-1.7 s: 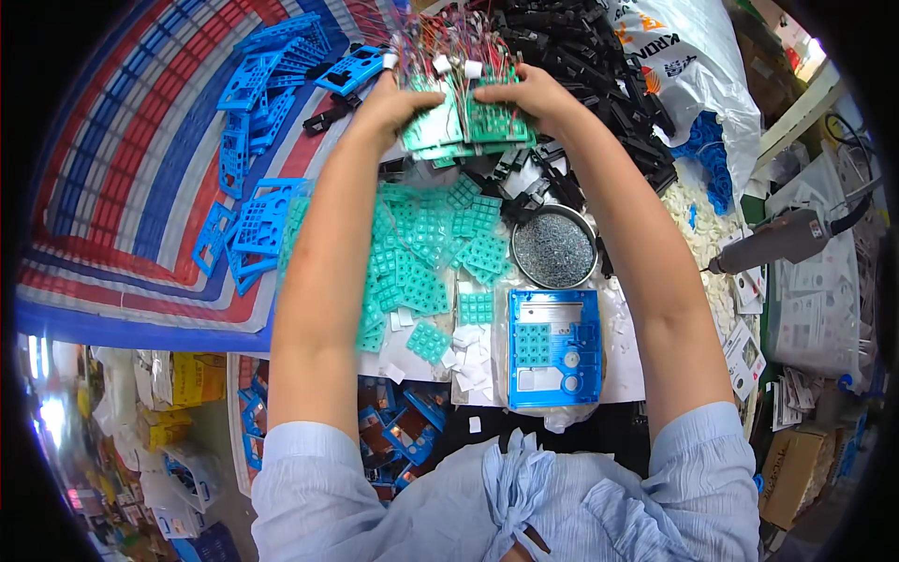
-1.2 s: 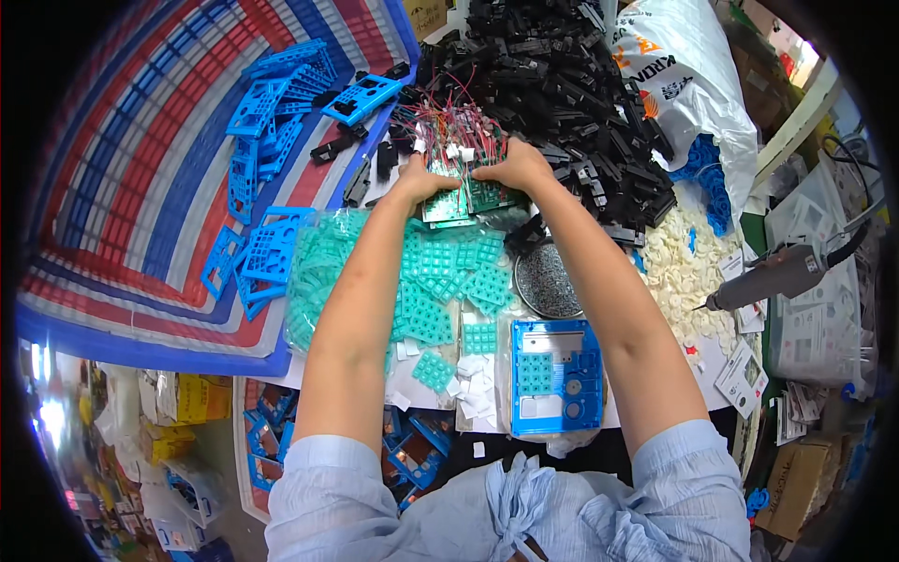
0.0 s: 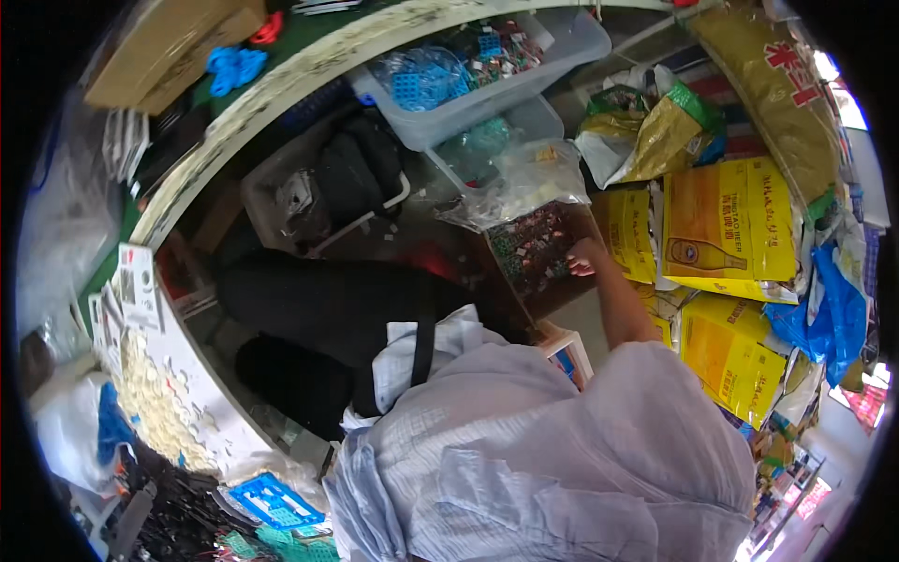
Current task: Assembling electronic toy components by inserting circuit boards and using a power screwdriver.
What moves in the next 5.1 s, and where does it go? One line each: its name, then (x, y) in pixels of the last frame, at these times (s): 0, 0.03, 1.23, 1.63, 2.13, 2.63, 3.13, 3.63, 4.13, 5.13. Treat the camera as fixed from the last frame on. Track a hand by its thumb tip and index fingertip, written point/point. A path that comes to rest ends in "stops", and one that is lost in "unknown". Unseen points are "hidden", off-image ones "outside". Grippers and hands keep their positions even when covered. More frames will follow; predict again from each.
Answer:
small bunch of green wired circuit boards: hidden hidden (493, 257) (506, 264) (542, 258) (433, 211) (234, 400) outside (248, 550) hidden
left hand: (230, 532)/(235, 542) (231, 533)/(236, 542) (181, 512)/(179, 513) (189, 500)/(184, 500) (485, 280)/(467, 251) (405, 236)/(398, 230) (238, 426)/(225, 406) outside (260, 536)/outside (260, 428)/(249, 401)
right hand: (564, 255)/(566, 259) (559, 263)/(561, 268) (488, 270)/(505, 277) (504, 262)/(507, 264) (562, 263)/(546, 253) (463, 203)/(465, 194) (237, 383)/(219, 369) outside (247, 534)/(231, 531) (578, 264)/(574, 265)

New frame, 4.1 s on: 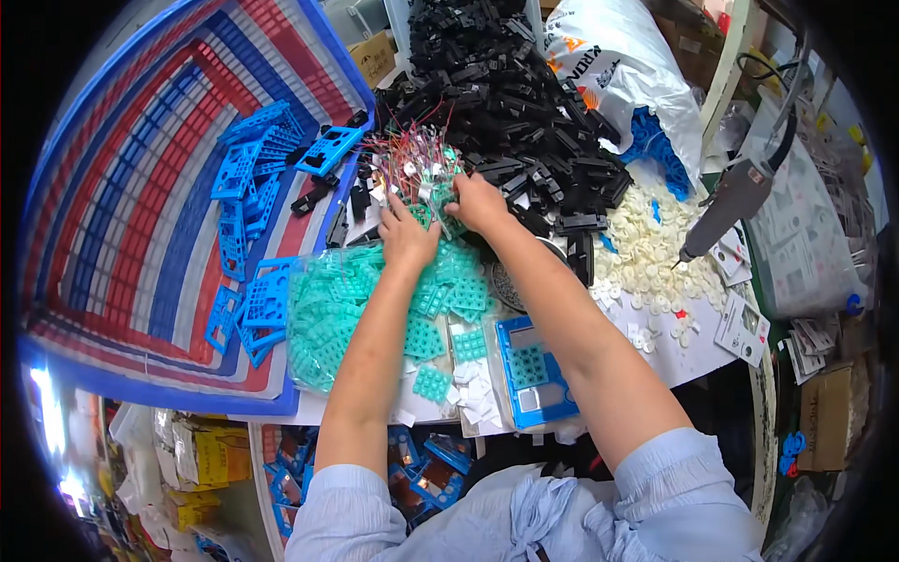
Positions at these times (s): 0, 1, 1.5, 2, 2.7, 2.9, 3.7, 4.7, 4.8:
large bundle of green wired circuit boards: hidden (557, 555) (557, 555) (550, 551) (547, 542) (550, 544) (555, 553) outside outside
left hand: (436, 225)/(386, 199) (675, 471)/(682, 459) (701, 486)/(706, 471) (698, 478)/(703, 464) (693, 478)/(698, 461) (691, 472)/(696, 456) (686, 474)/(691, 458) outside/(587, 550) outside/(585, 553)
right hand: (448, 210)/(460, 191) outside (531, 541)/(522, 540) (533, 546)/(516, 556) (533, 535)/(514, 541) (535, 538)/(517, 543) (535, 550)/(528, 550) outside outside

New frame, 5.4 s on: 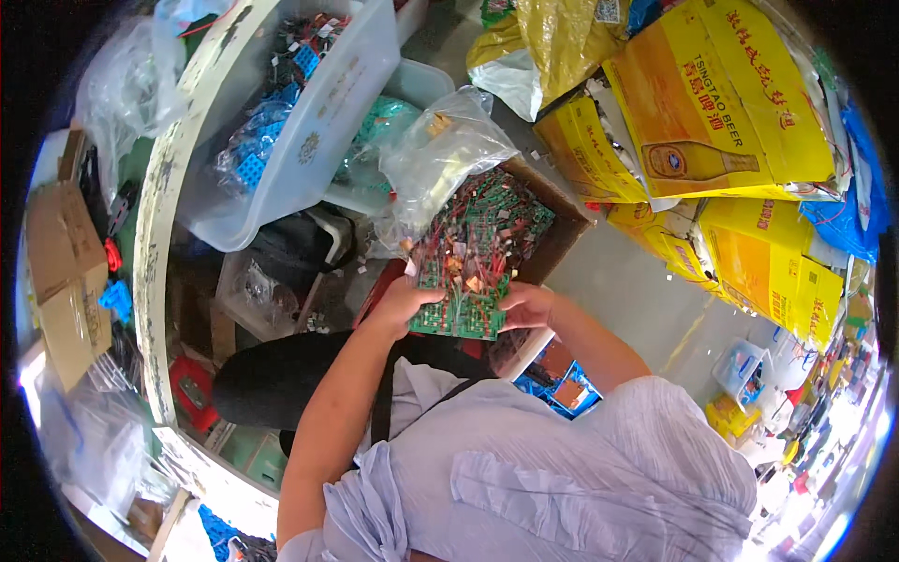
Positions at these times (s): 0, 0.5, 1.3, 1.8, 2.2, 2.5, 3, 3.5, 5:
large bundle of green wired circuit boards: (461, 292) (442, 300) (452, 305) (448, 306) (446, 305) (445, 305) (448, 301) (382, 354) (352, 526)
bunch of green wired circuit boards: (499, 211) (499, 211) (501, 205) (501, 200) (499, 205) (490, 212) (530, 220) (269, 456) outside
left hand: (444, 293)/(445, 283) (430, 298)/(430, 285) (438, 306)/(437, 293) (433, 304)/(431, 291) (433, 304)/(431, 291) (431, 304)/(428, 288) (421, 301)/(422, 275) (361, 381)/(340, 335) (365, 549)/(336, 516)
right hand: (499, 298)/(478, 281) (473, 249)/(474, 258) (499, 231)/(521, 225) (495, 232)/(520, 223) (495, 232)/(520, 215) (489, 232)/(506, 225) (531, 238)/(535, 231) (421, 302)/(390, 292) (329, 466)/(314, 486)

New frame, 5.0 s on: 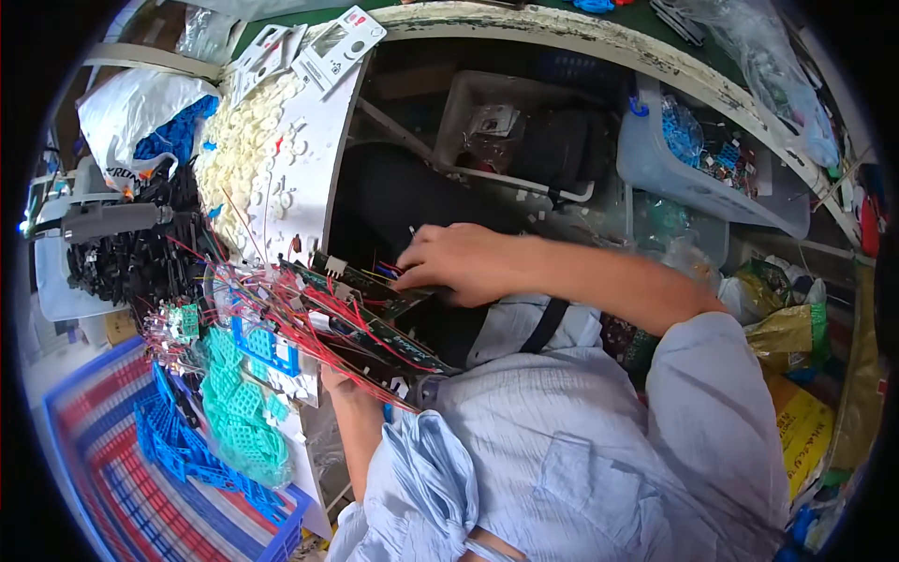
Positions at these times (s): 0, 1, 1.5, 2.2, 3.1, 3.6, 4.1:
large bundle of green wired circuit boards: (344, 337) (445, 270) (428, 272) (426, 268) (405, 283) (264, 342) (231, 363)
bunch of green wired circuit boards: (386, 292) (528, 186) (506, 224) (515, 195) (461, 168) (232, 259) (183, 324)
left hand: (327, 373)/(334, 306) (417, 302)/(430, 251) (400, 312)/(422, 262) (391, 306)/(416, 252) (371, 326)/(357, 256) (273, 381)/(233, 339) (262, 395)/(238, 357)
right hand: (448, 284)/(400, 271) (541, 209)/(522, 187) (557, 222)/(553, 174) (543, 205)/(535, 150) (477, 181)/(462, 182) (242, 244)/(235, 248) (181, 322)/(183, 319)

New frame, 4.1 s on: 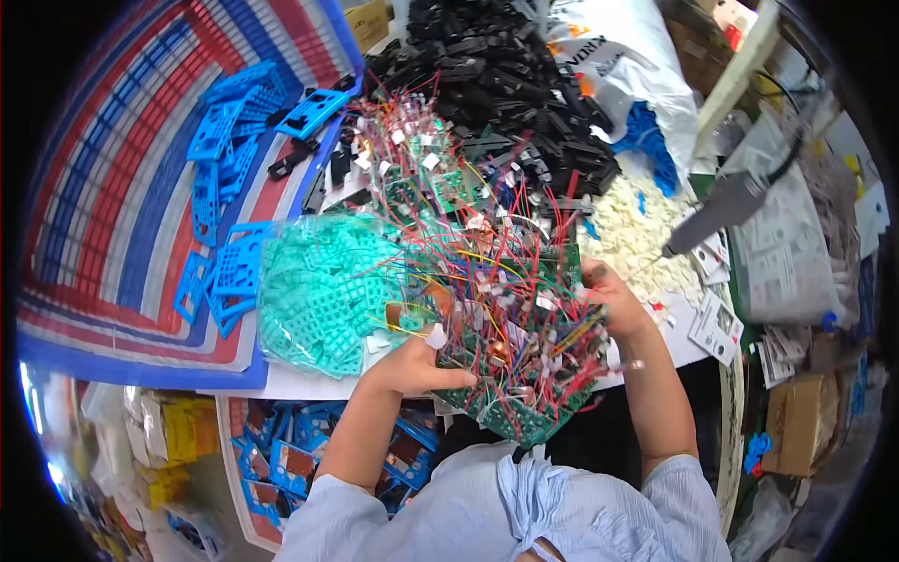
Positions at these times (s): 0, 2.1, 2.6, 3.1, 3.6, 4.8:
large bundle of green wired circuit boards: (506, 344) (398, 286) (425, 274) (433, 213) (424, 202) (418, 185)
bunch of green wired circuit boards: (548, 274) (439, 216) (475, 213) (476, 182) (445, 191) (434, 184)
left hand: (472, 384)/(478, 317) (379, 344)/(381, 295) (398, 300)/(395, 252) (416, 231)/(412, 202) (407, 220)/(400, 202) (414, 206)/(357, 177)
right hand: (567, 290)/(542, 261) (446, 185)/(447, 193) (456, 178)/(440, 170) (452, 145)/(436, 143) (481, 141)/(474, 150) (450, 188)/(474, 147)

